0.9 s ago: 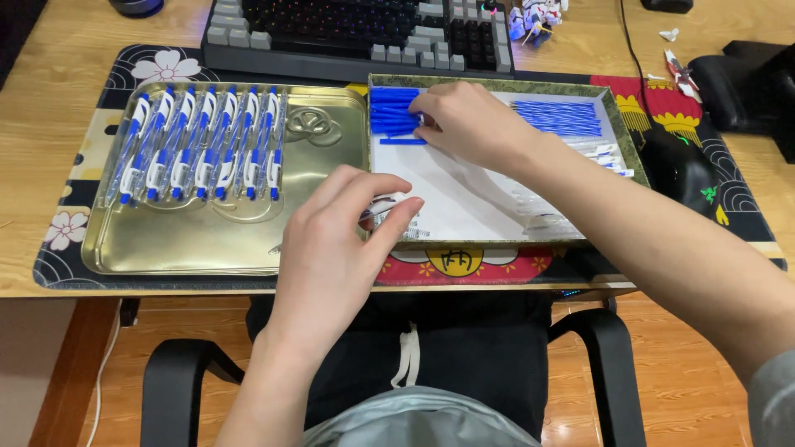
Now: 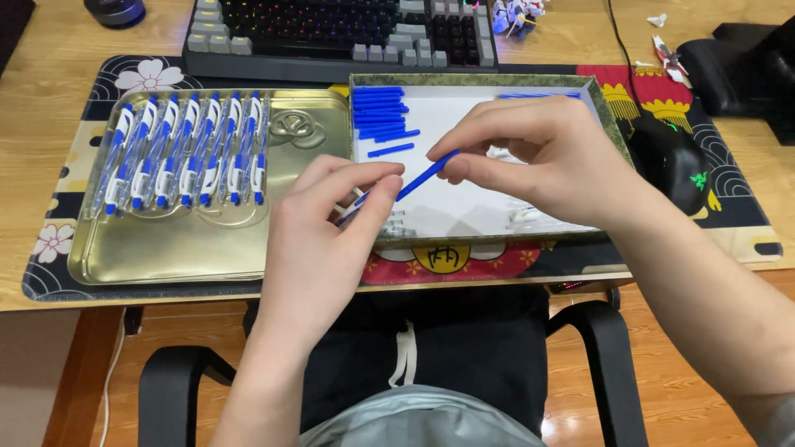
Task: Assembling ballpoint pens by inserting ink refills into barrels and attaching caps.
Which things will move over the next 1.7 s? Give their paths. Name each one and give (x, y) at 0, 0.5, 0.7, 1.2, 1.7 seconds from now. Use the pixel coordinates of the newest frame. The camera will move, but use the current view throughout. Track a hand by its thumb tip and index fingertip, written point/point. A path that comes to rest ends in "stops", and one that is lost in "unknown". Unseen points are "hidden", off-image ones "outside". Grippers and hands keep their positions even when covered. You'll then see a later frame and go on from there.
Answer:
clear pen barrel with white clip: (354, 207) (374, 215) (375, 215) (387, 201) (399, 188)
blue plastic pen plunger: (426, 175) (442, 174) (446, 171) (433, 168) (421, 165)
left hand: (391, 182)/(405, 175) (415, 197)/(425, 184) (418, 196)/(429, 184) (413, 189)/(418, 186) (418, 192)/(417, 172)
right hand: (445, 168)/(433, 162) (456, 174)/(443, 168) (455, 177)/(446, 167) (438, 219)/(395, 158) (478, 183)/(447, 100)

